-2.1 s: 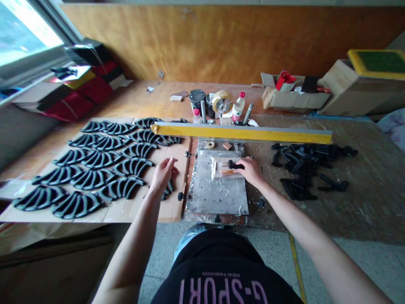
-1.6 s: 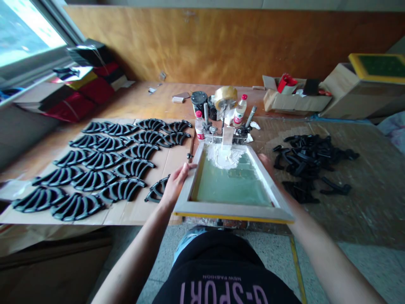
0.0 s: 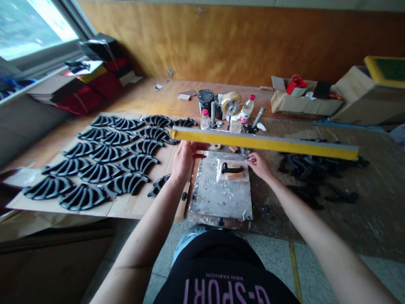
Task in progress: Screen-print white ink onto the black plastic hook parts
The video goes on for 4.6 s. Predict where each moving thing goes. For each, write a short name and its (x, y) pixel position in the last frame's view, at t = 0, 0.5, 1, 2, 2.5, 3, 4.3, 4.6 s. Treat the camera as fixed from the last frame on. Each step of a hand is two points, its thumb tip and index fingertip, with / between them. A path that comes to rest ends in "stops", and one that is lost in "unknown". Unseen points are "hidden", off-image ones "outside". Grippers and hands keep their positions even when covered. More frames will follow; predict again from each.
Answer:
screen printing frame with green mesh: (253, 143) (263, 137) (263, 137) (263, 137) (263, 137) (263, 137) (241, 138) (233, 178)
black plastic hook: (232, 170) (191, 184) (153, 205) (163, 156) hidden hidden hidden hidden
bunch of nested black plastic hooks: (159, 185) (159, 185) (162, 185) (171, 148) (173, 149) stops
left hand: (186, 134)/(200, 135) (194, 184)/(204, 189) (154, 202)/(160, 211) (165, 160)/(167, 162) (168, 175)/(168, 176) (181, 181)/(179, 181) (188, 132)/(196, 141) (194, 158)/(200, 162)
right hand: (246, 160)/(247, 155) (202, 189)/(201, 189) (168, 188)/(173, 185) (173, 163)/(177, 153) (297, 178)/(298, 174) unknown

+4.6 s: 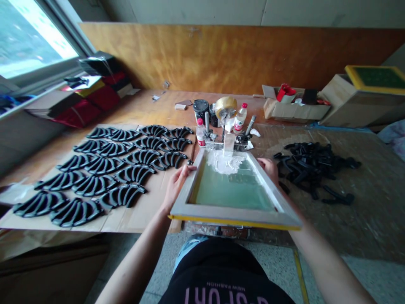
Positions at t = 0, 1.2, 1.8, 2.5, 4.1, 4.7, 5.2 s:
screen printing frame with green mesh: (230, 184) (226, 191) (238, 152) (238, 152) (230, 190) (225, 190) (226, 191)
small wooden squeegee: (229, 144) (227, 155) (232, 140) (232, 140) (232, 140) (221, 176) (220, 174)
black plastic hook: hidden hidden (223, 173) (173, 195) stops
left hand: (189, 168)/(195, 171) (196, 183)/(194, 176) (211, 173)/(216, 178) (179, 186)/(174, 192) (190, 175)/(197, 176) (198, 188)/(197, 181) (198, 187)/(196, 179)
right hand: (255, 161)/(252, 157) (227, 159)/(224, 149) (225, 182)/(224, 179) (268, 178)/(268, 175) (254, 159)/(253, 154) (228, 177)/(226, 179) (224, 176)/(220, 173)

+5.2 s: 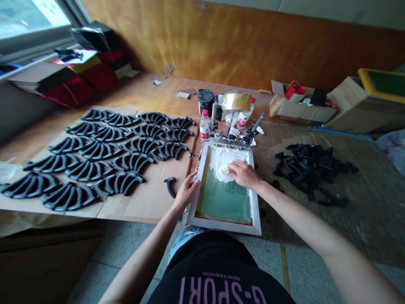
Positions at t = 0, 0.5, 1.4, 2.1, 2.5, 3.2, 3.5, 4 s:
screen printing frame with green mesh: (227, 187) (246, 155) (237, 143) (232, 183) (226, 186) (227, 188) (234, 184) (250, 146)
small wooden squeegee: (229, 171) (244, 136) (244, 136) (244, 136) (236, 151) (232, 173) (232, 141) (232, 141)
black plastic hook: hidden (231, 173) (165, 190) (168, 192) stops
black plastic hook: hidden hidden (276, 190) hidden hidden hidden hidden (229, 171)
left hand: (200, 181)/(197, 173) (188, 139)/(201, 142) (170, 190)/(167, 202) (192, 164)/(200, 167) (200, 185)/(197, 176) (200, 184)/(197, 176) (191, 165)/(198, 166) (213, 172)/(218, 175)
right hand: (227, 172)/(223, 168) (253, 158)/(253, 154) (276, 189)/(270, 186) (239, 165)/(240, 156) (234, 155)/(233, 148) (229, 173)/(225, 170) (249, 142)/(249, 132) (228, 179)/(227, 176)

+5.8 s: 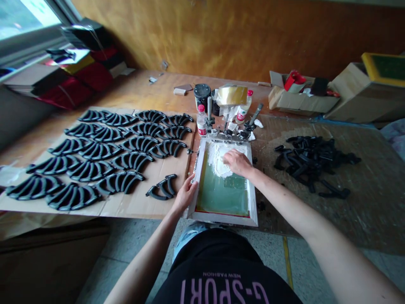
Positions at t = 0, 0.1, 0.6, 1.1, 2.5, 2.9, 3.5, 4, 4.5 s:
screen printing frame with green mesh: (225, 181) (224, 181) (226, 183) (251, 143) (251, 136) (233, 176) (224, 181) (225, 183) (252, 144)
small wooden squeegee: (228, 160) (228, 170) (228, 163) (234, 124) (234, 124) (234, 124) (228, 168) (228, 157) (232, 127)
left hand: (198, 182)/(195, 175) (198, 183)/(195, 176) (198, 181)/(194, 174) (181, 133)/(196, 134) (182, 150)/(184, 154) (184, 158)/(196, 160) (197, 181)/(195, 175) (197, 180)/(195, 173) (181, 132)/(196, 135)
right hand: (228, 161)/(226, 163) (231, 170)/(229, 173) (226, 165)/(223, 163) (246, 157)/(247, 151) (226, 172)/(220, 171) (257, 155)/(253, 155) (231, 169)/(228, 172) (226, 162)/(222, 156) unknown

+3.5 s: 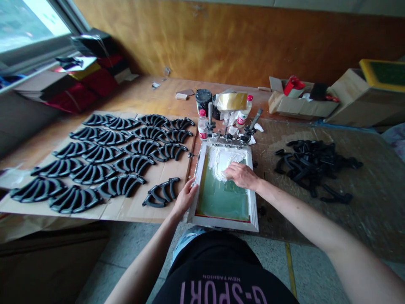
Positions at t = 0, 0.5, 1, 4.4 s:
screen printing frame with green mesh: (225, 185) (226, 187) (252, 148) (251, 147)
small wooden squeegee: (228, 172) (228, 161) (232, 133) (232, 133)
left hand: (197, 185)/(196, 178) (197, 184)/(195, 176) (183, 137)/(197, 139) (177, 206)/(173, 208)
right hand: (231, 173)/(229, 176) (227, 165)/(223, 160) unknown

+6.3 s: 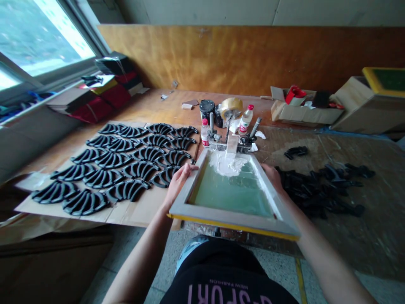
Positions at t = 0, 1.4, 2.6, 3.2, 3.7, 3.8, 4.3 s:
screen printing frame with green mesh: (232, 189) (233, 186) (235, 153) (234, 181) (225, 193) stops
small wooden squeegee: (232, 144) (232, 144) (232, 144) (232, 144) (229, 168) (229, 178) (230, 177)
left hand: (190, 166)/(198, 169) (189, 163)/(197, 165) (173, 191)/(170, 196) (187, 160)/(196, 161) (201, 187)/(198, 180) stops

